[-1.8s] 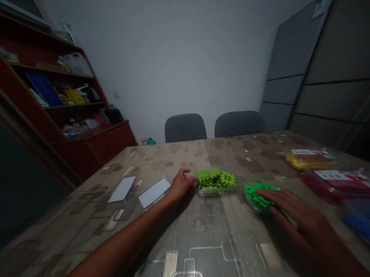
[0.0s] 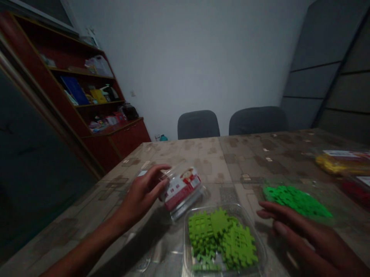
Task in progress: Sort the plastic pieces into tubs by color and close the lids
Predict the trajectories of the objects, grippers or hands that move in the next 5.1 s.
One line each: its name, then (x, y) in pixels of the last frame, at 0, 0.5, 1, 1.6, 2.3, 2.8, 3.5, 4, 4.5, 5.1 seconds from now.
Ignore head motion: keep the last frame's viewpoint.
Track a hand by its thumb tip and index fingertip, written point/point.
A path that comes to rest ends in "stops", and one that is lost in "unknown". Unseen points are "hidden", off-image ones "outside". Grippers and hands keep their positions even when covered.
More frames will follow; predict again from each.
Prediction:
clear tub of lime-green pieces: (222, 242) (222, 242) (222, 242) (220, 249) (220, 249) (221, 249) (221, 249) (222, 248) (222, 249) (222, 244)
clear lid with red-and-white label: (182, 190) (216, 220) (210, 224) (220, 230) (219, 234) stops
left hand: (166, 179)/(170, 169) (200, 195)/(200, 188) (197, 201)/(196, 197) (197, 203)/(203, 196) (195, 205)/(195, 208) (193, 217)/(195, 201) outside/(211, 218) outside/(218, 227) outside/(221, 229) outside/(219, 229)

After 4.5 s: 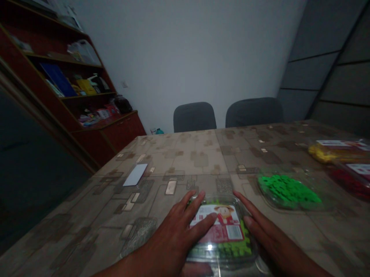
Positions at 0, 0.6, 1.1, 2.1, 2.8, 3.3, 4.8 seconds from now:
clear tub of lime-green pieces: (217, 235) (217, 231) (217, 230) (216, 230) (215, 231) (215, 237) (256, 152)
clear lid with red-and-white label: (214, 224) (214, 222) (214, 221) (215, 222) (215, 223) (214, 231) (249, 147)
left hand: (208, 276)/(216, 217) (206, 275)/(215, 217) (189, 217)/(187, 193) (187, 205)/(187, 205) (184, 204)/(184, 201) (193, 244)/(181, 207) (223, 161)/(216, 144)
right hand: (245, 212)/(236, 193) (238, 197)/(226, 193) (232, 197)/(223, 196) (225, 189)/(232, 205) (234, 187)/(225, 201) (248, 225)/(232, 214) (289, 182)/(282, 179)

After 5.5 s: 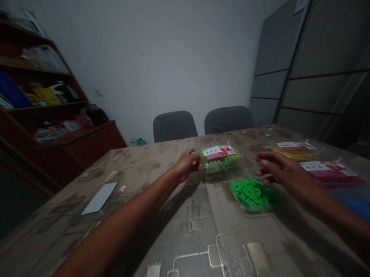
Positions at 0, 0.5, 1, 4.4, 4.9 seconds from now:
clear tub of lime-green pieces: (220, 158) hidden hidden (252, 157) (252, 157)
clear tub of bright green pieces: (254, 195) (254, 195) (254, 195) hidden (190, 270)
clear lid with red-and-white label: (219, 152) hidden hidden (253, 150) (253, 150)
clear lid with red-and-white label: (99, 198) (99, 198) (99, 198) (102, 195) (101, 187)
left hand: (202, 149)/(203, 149) (208, 156)/(201, 147) (186, 175)/(185, 167) (113, 203)/(110, 193) (99, 189)/(102, 183)

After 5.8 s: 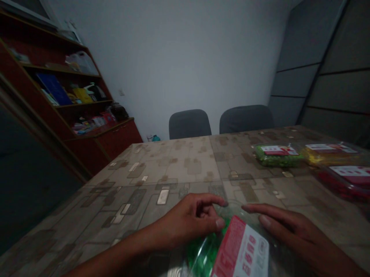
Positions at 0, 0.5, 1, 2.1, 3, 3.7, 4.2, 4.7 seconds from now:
clear tub of bright green pieces: (220, 252) (220, 252) (220, 252) (221, 249) (222, 245) (224, 247) (226, 249) (228, 251)
clear lid with red-and-white label: (241, 250) (234, 216) (232, 217) (224, 239) (225, 235) (226, 239) (228, 243) (230, 244)
left hand: (230, 227)/(230, 211) (208, 204)/(188, 177) (193, 215)/(194, 207) (192, 214)/(195, 211) (196, 211)/(198, 215) (196, 215)/(197, 224) (195, 218)/(197, 223) (194, 224)/(196, 226)

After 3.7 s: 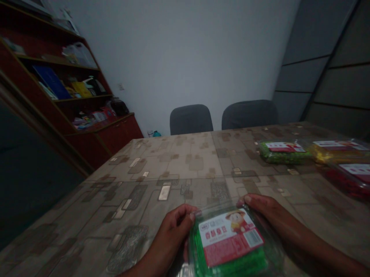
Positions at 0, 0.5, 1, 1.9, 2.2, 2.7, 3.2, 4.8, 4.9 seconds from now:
clear tub of bright green pieces: (230, 247) (231, 249) (234, 252) (231, 254) (234, 259) (235, 262) (236, 265) (238, 256) (238, 255)
clear lid with red-and-white label: (230, 237) (232, 241) (235, 243) (235, 248) (239, 253) (241, 258) (241, 260) (237, 245) (236, 246)
left hand: (199, 212)/(200, 221) (198, 215)/(199, 220) (197, 221)/(198, 223) (194, 258)/(197, 232) (197, 266)/(199, 234) outside/(197, 227) (196, 276)/(198, 228) (218, 275)/(216, 221) (218, 272)/(217, 223)
right hand: (241, 196)/(243, 212) (242, 195)/(246, 214) (244, 197)/(249, 215) (246, 205)/(244, 223) (247, 208)/(240, 217) (254, 213)/(240, 214) (259, 214)/(243, 213) (247, 203)/(246, 220) (246, 201)/(245, 218)

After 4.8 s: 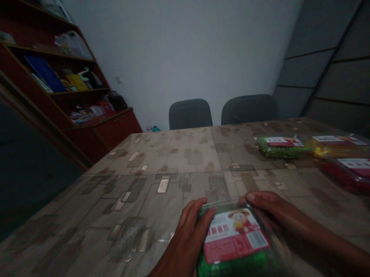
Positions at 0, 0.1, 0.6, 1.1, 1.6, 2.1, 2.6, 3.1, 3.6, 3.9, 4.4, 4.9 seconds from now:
clear tub of bright green pieces: (234, 245) (234, 244) (232, 244) (233, 250) (229, 247) (230, 247) (227, 247) (228, 250) (229, 257) (232, 258) (233, 258) (233, 254)
clear lid with red-and-white label: (233, 235) (233, 235) (231, 235) (233, 245) (239, 251) (236, 243) (230, 245) (232, 247) (231, 251) (232, 251) (234, 257) (234, 254)
left hand: (214, 262)/(214, 213) (214, 259)/(214, 214) (214, 253)/(211, 215) (208, 268)/(203, 215) (190, 244)/(191, 222) (193, 229)/(190, 219) (195, 239)/(193, 211) (192, 239)/(195, 205) (194, 239)/(200, 214) (194, 237)/(200, 214) (194, 238)/(199, 214) (195, 235)/(200, 207)
right hand: (244, 195)/(243, 212) (244, 194)/(241, 210) (240, 192)/(242, 210) (246, 202)/(238, 219) (238, 208)/(228, 205) (229, 206)/(226, 218) (222, 207)/(221, 221) (222, 209)/(220, 221) (222, 209)/(222, 223) (252, 206)/(240, 211) (268, 235)/(242, 218) (269, 232)/(242, 212)

